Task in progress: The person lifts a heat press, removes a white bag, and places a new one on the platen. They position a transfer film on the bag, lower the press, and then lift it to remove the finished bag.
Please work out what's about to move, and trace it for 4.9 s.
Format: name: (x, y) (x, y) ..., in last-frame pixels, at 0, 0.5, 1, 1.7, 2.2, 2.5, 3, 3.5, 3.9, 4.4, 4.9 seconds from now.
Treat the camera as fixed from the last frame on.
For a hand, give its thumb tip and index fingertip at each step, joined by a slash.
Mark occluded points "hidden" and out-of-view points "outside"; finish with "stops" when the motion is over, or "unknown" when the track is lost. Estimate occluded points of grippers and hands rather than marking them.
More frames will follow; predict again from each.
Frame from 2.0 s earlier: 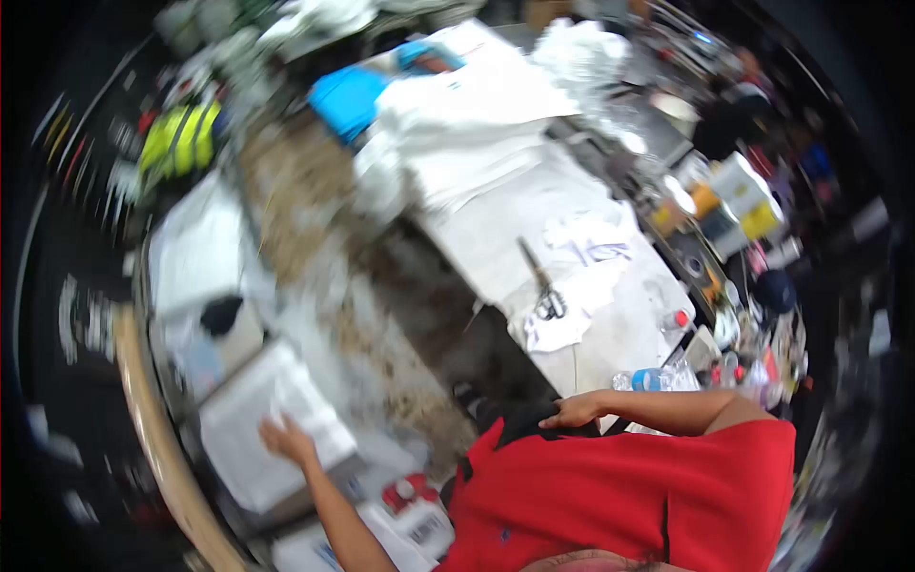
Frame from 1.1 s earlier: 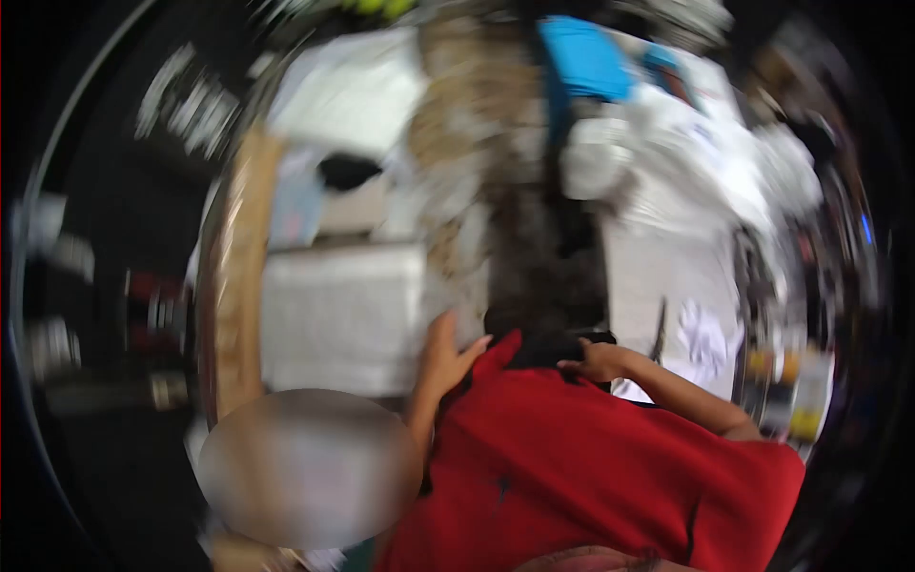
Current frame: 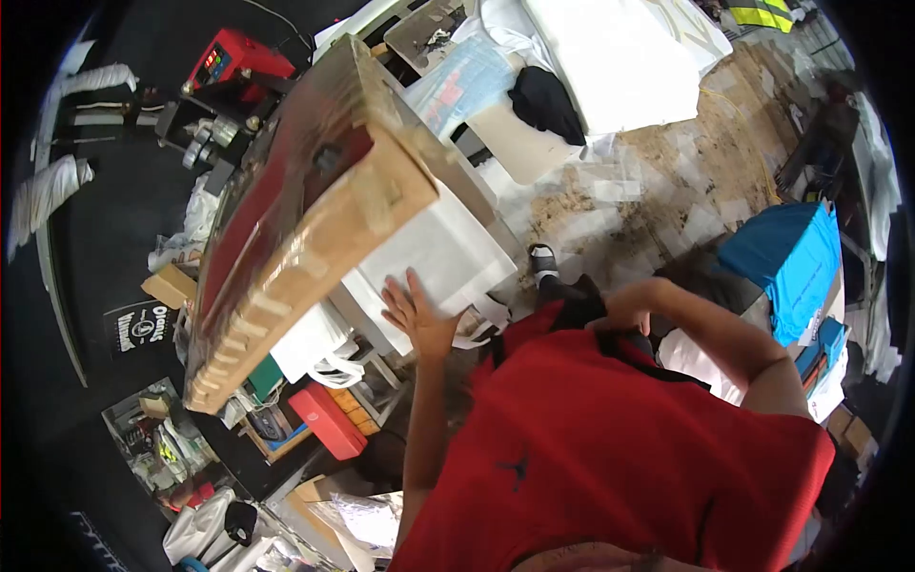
white tote bag: (422, 257) (418, 237) stops
printed transfer film: (457, 86) (448, 86) (447, 85) (390, 255) (508, 148) (494, 160) (211, 201) (300, 296) (309, 275) (312, 269) (307, 260)
red heat press lid with handle: (286, 207) (286, 207) (286, 207) (286, 207) (286, 207) (242, 259) (362, 233) (387, 221) (380, 227) (379, 219) (367, 210)
left hand: (465, 304)/(408, 269) (459, 304)/(405, 262) (452, 302)/(404, 264) (376, 304)/(352, 311) (169, 496)/(163, 480) (82, 357)/(83, 342) (405, 334)/(392, 353) (410, 326)/(398, 343) (423, 321)/(407, 334) (432, 311)/(416, 320) (430, 330)/(412, 327)
right hand: (587, 328)/(610, 312) (473, 80)/(498, 56) (475, 64)/(482, 55) (445, 242)/(438, 238) (576, 146)/(573, 139) (524, 110)/(514, 104) (362, 323)/(326, 294) (387, 330)/(356, 294) (391, 318)/(364, 280) stops

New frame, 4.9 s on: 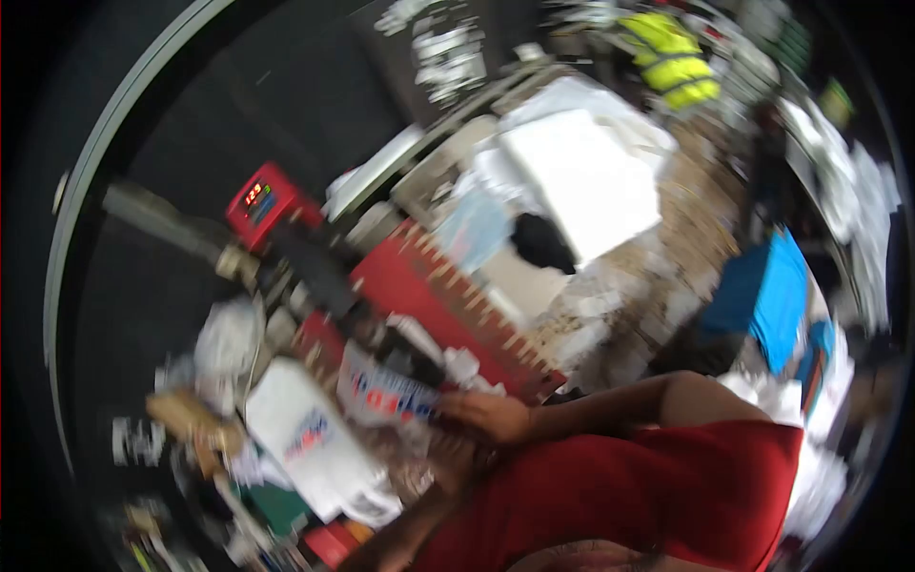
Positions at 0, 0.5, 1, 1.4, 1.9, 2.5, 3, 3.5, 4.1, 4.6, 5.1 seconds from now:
white tote bag: (436, 426) (436, 426) (436, 426) (436, 426) (436, 426) (488, 443) (475, 420) (466, 410) (459, 404) (451, 392) (451, 392)
printed transfer film: (386, 392) (386, 388) (466, 254) (586, 249) (584, 364) (566, 363) (544, 351) (552, 356) (550, 356) (580, 353) (542, 430)
red heat press lid with handle: (417, 350) (405, 383) (380, 365) stops
left hand: (495, 440)/(478, 441) (471, 453)/(462, 461) (374, 522)/(380, 518) (407, 512)/(417, 516) (415, 469)/(398, 464) (412, 450)/(404, 445) (394, 418)/(377, 411) (404, 423)/(397, 428) (394, 424)/(388, 431) (432, 423)/(421, 425) (462, 397)/(418, 385)
right hand: (463, 431)/(440, 407) (460, 430)/(429, 411) (522, 320)/(513, 291) (627, 259)/(620, 244) (579, 354)/(574, 348) (520, 348)/(508, 326) (490, 346)/(478, 325) (504, 349)/(514, 336) (500, 352)/(510, 341) (554, 335)/(563, 326) (552, 445)/(539, 448)

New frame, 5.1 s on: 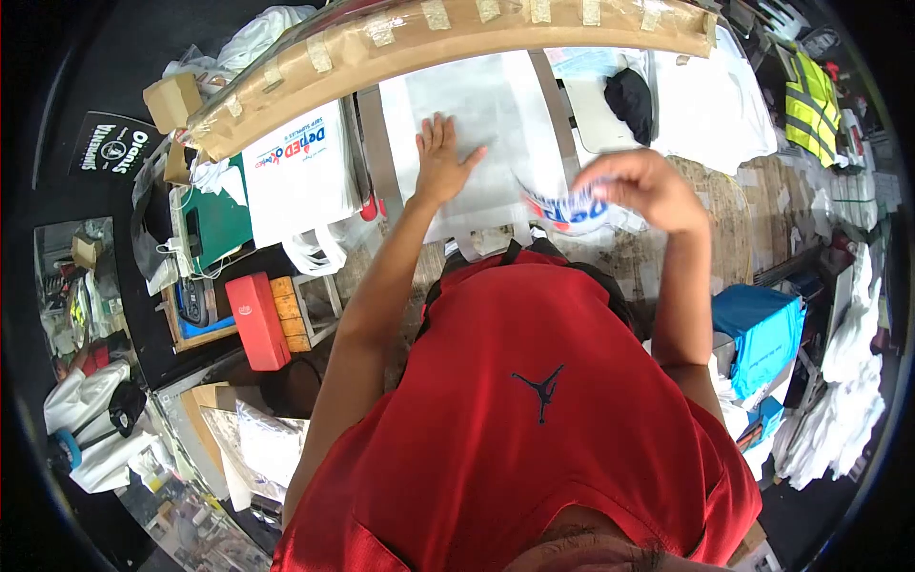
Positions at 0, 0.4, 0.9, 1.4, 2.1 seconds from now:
printed transfer film: (565, 203) (483, 128) (473, 118) stops
left hand: (483, 147)/(444, 114) (396, 177)/(408, 179) (499, 177)/(471, 138) (498, 176)/(470, 137) unknown
right hand: (589, 198)/(573, 191) (527, 103)/(523, 97) (513, 90)/(511, 84) (505, 165)/(521, 127) unknown

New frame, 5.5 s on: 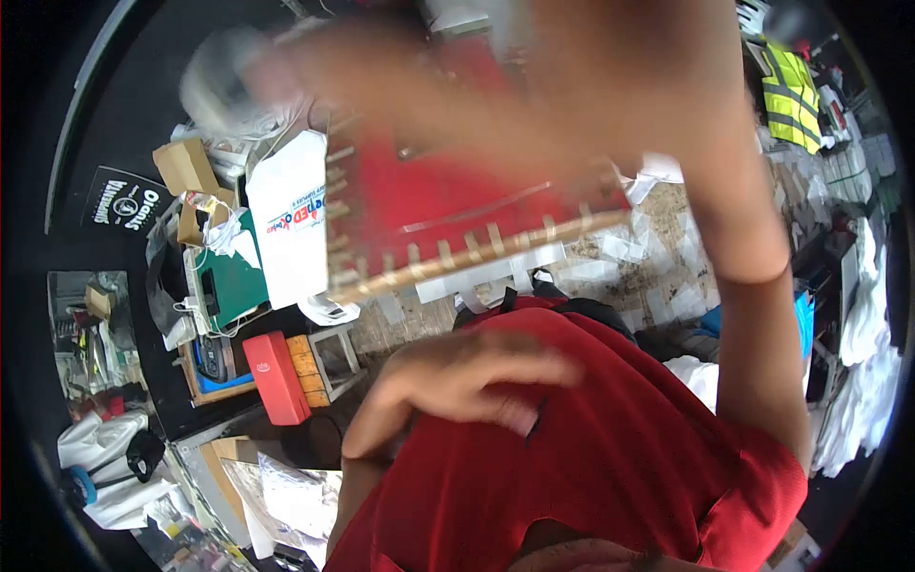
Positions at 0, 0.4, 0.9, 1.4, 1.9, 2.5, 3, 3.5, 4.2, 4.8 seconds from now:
red heat press lid with handle: (465, 164) (434, 156) (442, 168) (439, 172) (444, 168) (464, 170) (466, 170) (474, 164) (462, 158) (459, 166)
left hand: (494, 457)/(550, 417) (511, 245)/(493, 187) (505, 236)/(481, 192) (501, 234)/(480, 206) (500, 230)/(480, 208) unknown
right hand: (368, 134)/(458, 88) (481, 249)/(472, 229) (471, 231)/(465, 209) (470, 245)/(471, 231) (470, 245)/(469, 230) (473, 241)/(478, 238) (474, 243)/(480, 239) (477, 240)/(483, 237) (478, 244)/(482, 238) (467, 246)/(478, 235)

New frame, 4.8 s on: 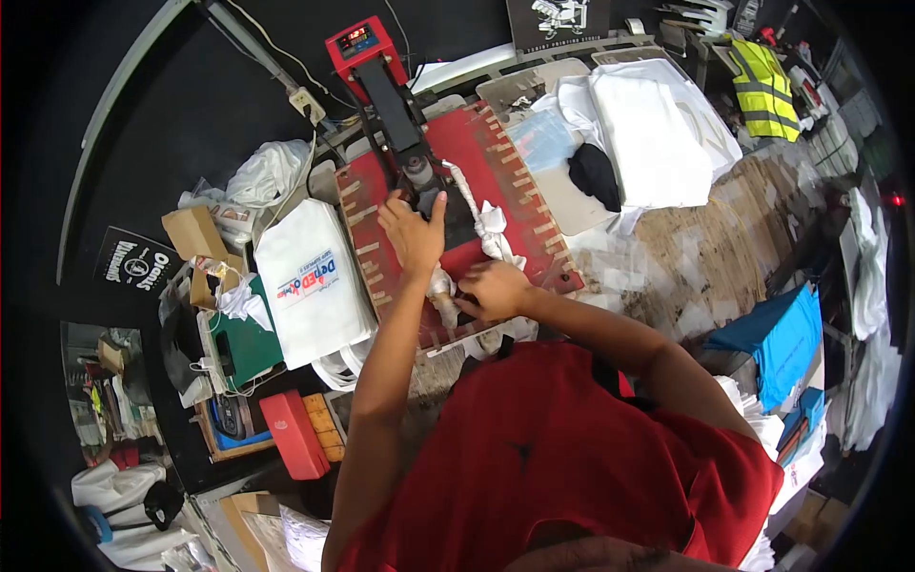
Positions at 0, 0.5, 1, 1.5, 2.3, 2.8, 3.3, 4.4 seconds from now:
red heat press lid with handle: (450, 226) (457, 229) (457, 228) (463, 218) (483, 235) (409, 215) stops
black cloth: (593, 174) (593, 174) (593, 174) (593, 174) (593, 174) (590, 172) (612, 189) hidden
left hand: (442, 194)/(397, 189) (430, 191)/(415, 194) (429, 189)/(420, 192) (434, 189)/(422, 192) (402, 191)/(384, 187) (432, 389)/(444, 387) (533, 371)/(525, 364) (482, 352)/(458, 320)
right hand: (464, 302)/(474, 289) (468, 334)/(471, 298) (468, 330)/(480, 305) (468, 327)/(475, 303) (469, 352)/(483, 315) (581, 172)/(593, 145) (623, 183)/(611, 173) (427, 280)/(414, 266)

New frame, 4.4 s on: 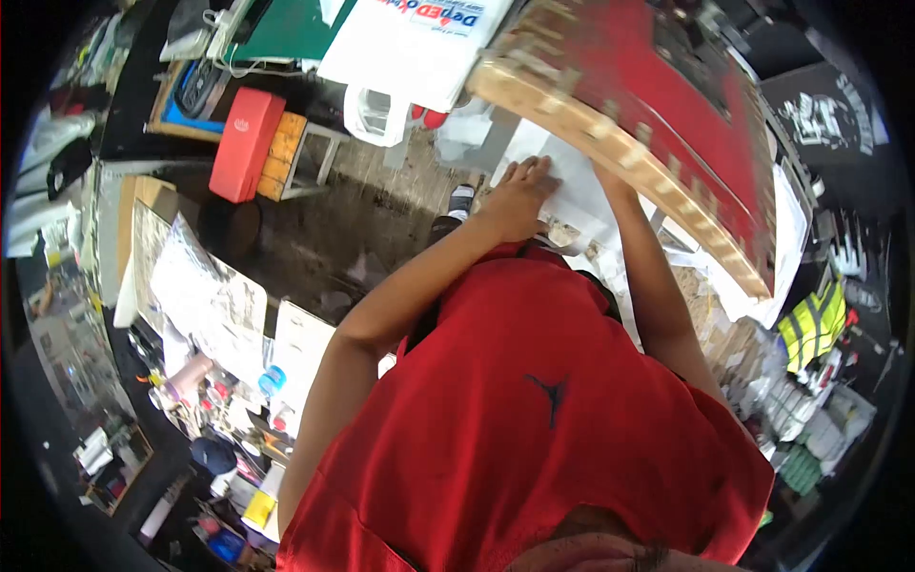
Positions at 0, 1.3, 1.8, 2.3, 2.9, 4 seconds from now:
black cloth: hidden hidden hidden hidden (588, 126) (554, 96)
left hand: (545, 224)/(555, 177) (542, 212)/(544, 167) (546, 208)/(548, 164) (544, 205)/(542, 165) (543, 193)/(542, 151) (536, 182)/(529, 149)
right hand: (585, 120)/(594, 99) (555, 79)/(565, 72) (564, 106)/(575, 94) (627, 156)/(635, 149) (595, 120)/(599, 104) (558, 104)/(555, 84)

